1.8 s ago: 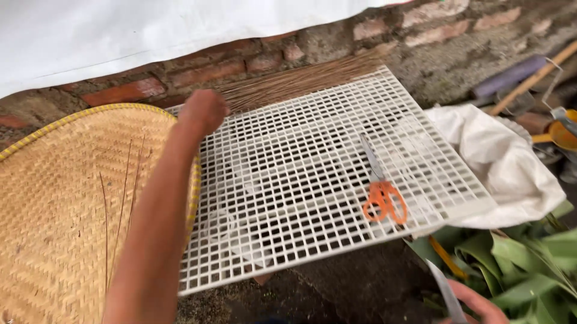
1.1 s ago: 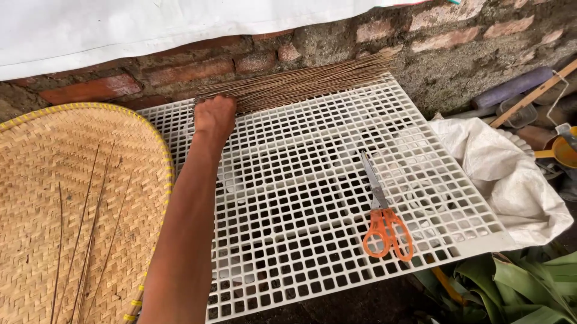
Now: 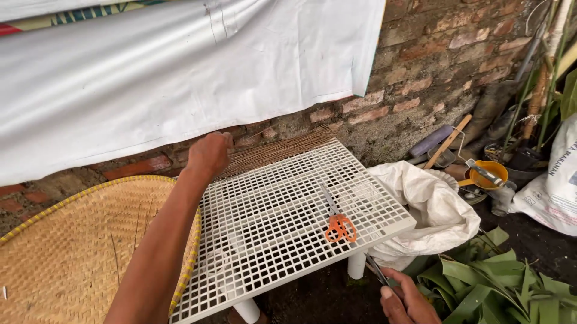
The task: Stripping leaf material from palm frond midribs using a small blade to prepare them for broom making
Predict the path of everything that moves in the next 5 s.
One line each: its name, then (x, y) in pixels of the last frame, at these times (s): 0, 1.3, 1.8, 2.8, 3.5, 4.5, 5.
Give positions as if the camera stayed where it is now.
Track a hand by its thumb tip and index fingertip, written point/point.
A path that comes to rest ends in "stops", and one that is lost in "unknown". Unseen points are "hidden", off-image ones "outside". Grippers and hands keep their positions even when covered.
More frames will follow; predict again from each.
small black-handled knife: (380, 273) (367, 241) (374, 248) (390, 257) (376, 274) (367, 275) (368, 275)
thin brown palm midrib: (257, 134) (222, 151) (228, 184) (278, 212) (279, 208) (293, 224) (287, 222)
left hand: (220, 151)/(230, 152) (311, 219)/(312, 220) (341, 241)/(341, 226) (350, 262)/(355, 267) (333, 256)/(338, 258) (354, 269)/(354, 272) (352, 268)/(354, 274)
right hand: (385, 287)/(380, 270) (343, 253)/(340, 247) (357, 246)/(358, 248) (368, 274)/(364, 276) (364, 283)/(367, 294) (376, 298)/(373, 278) (379, 299)/(376, 278)

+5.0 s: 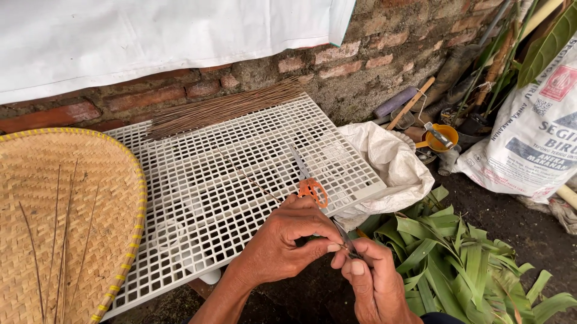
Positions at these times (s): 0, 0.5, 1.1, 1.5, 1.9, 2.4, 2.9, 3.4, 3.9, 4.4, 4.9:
small black-handled knife: (347, 242) (347, 244) (345, 243) (345, 249) (345, 253) (345, 256) (338, 263) (343, 254) (348, 257) (350, 263) (350, 263)
thin brown palm midrib: (261, 188) (264, 189) (264, 190) (266, 193) (270, 196) (271, 196) (273, 198) (271, 200) (274, 206) stops
left hand: (340, 243)/(341, 248) (338, 240)/(341, 247) (337, 244)/(338, 246) (338, 247)/(336, 249) (337, 249)/(335, 249) (337, 250)/(337, 251) (334, 257)/(335, 260) (332, 249)/(340, 244) (330, 249)/(339, 250) (336, 255)/(345, 254) (336, 253)/(340, 253)
right hand: (359, 267)/(355, 245) (359, 270)/(354, 249) (357, 268)/(354, 246) (352, 269)/(344, 257) (350, 268)/(339, 261) (350, 267)/(342, 268) (345, 275)/(343, 266) (352, 271)/(357, 249) (357, 274)/(360, 253) (358, 281)/(365, 245) (353, 276)/(363, 232)

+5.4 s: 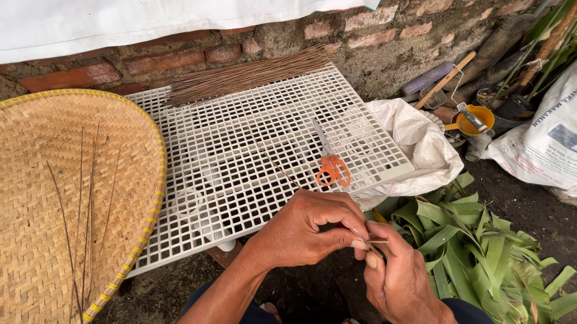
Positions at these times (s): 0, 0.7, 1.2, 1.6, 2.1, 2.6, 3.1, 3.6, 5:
small black-handled knife: (370, 246) (376, 247) (373, 237) (377, 228) (371, 236) (371, 227) (367, 227) (365, 227) (367, 220)
thin brown palm midrib: (297, 184) (300, 183) (309, 199) (326, 203) (343, 220) (353, 219) (363, 227) (379, 233) (429, 225)
left hand: (368, 238)/(367, 241) (366, 234)/(366, 237) (349, 225)/(355, 228) (346, 222)/(348, 217) (351, 224)/(353, 230) (348, 222)/(348, 217) (357, 225)/(351, 224) (364, 225)/(358, 228) (361, 215)/(359, 216)
right hand: (370, 256)/(375, 224) (376, 257)/(386, 212) (379, 258)/(386, 213) (387, 254)/(397, 211) (371, 250)/(376, 209) (379, 249)/(389, 210) (372, 250)/(374, 213) (368, 247)/(369, 216) (370, 240)/(370, 209)

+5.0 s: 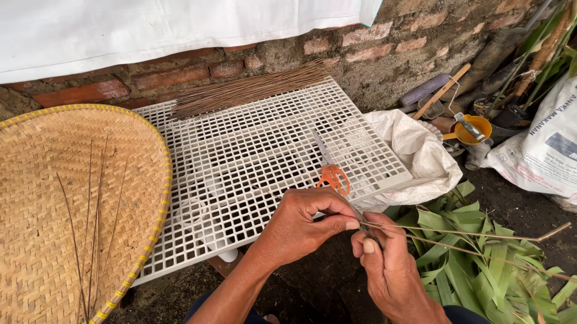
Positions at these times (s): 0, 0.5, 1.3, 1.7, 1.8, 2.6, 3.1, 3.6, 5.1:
thin brown palm midrib: (424, 229) (434, 231) (443, 234) (448, 230) (452, 231) (454, 235) (461, 241) (459, 258) (311, 294)
right hand: (369, 246)/(368, 216) (364, 247)/(364, 217) (366, 245)/(369, 228) (370, 246)/(369, 217) (377, 246)/(375, 219) (376, 246)/(376, 217) (367, 248)/(371, 229) (363, 249)/(363, 218) (368, 233)/(369, 205)

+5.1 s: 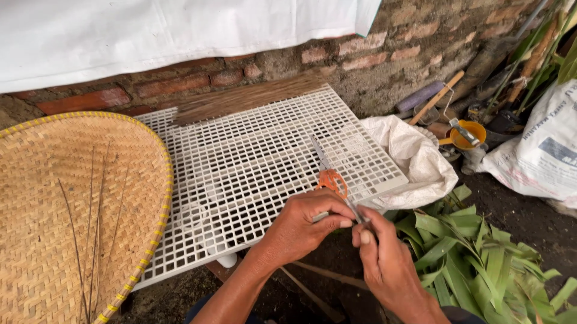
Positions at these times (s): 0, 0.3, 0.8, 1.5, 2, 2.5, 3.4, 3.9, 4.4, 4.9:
small black-handled knife: (362, 220) (368, 215) (380, 223) (372, 227) (366, 235) (358, 224) (341, 214) (363, 203) (388, 205) (376, 203)
thin brown palm midrib: (311, 295) (330, 314) (319, 314) (346, 258) (292, 298) (342, 301) (267, 287) (287, 314) (88, 296) (98, 218)
left hand: (351, 217)/(353, 217) (338, 230)/(337, 228) (237, 269)/(269, 243) (284, 210)/(291, 196) (310, 200)/(317, 191) (358, 247)/(367, 241) (339, 235)/(339, 216) (331, 244)/(342, 234) (42, 215)/(84, 192) (69, 235)/(48, 236)
right hand: (366, 236)/(367, 208) (370, 229)/(355, 212) (375, 239)/(365, 223) (386, 236)/(357, 230) (376, 243)/(344, 240) (369, 238)/(347, 200) (352, 235)/(340, 203) (366, 219)/(359, 185) (392, 215)/(386, 191) (382, 217)/(377, 190)

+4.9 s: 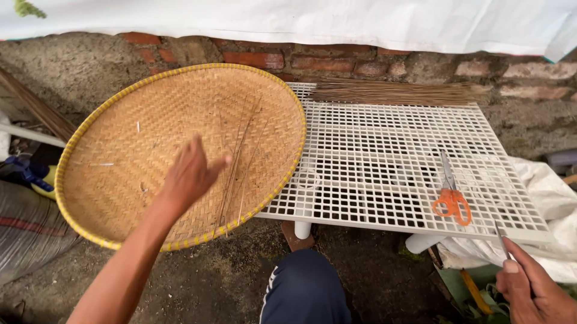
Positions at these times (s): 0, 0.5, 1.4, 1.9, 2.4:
small black-handled knife: (505, 247) (488, 249) (510, 309) (497, 296) (483, 281)
left hand: (224, 157)/(209, 152) (231, 197)/(229, 193) (347, 93)/(345, 93) (345, 97)/(346, 96) (352, 85)/(354, 85)
right hand: (510, 264)/(510, 234) (497, 271)/(489, 249) (547, 317)/(537, 294) unknown

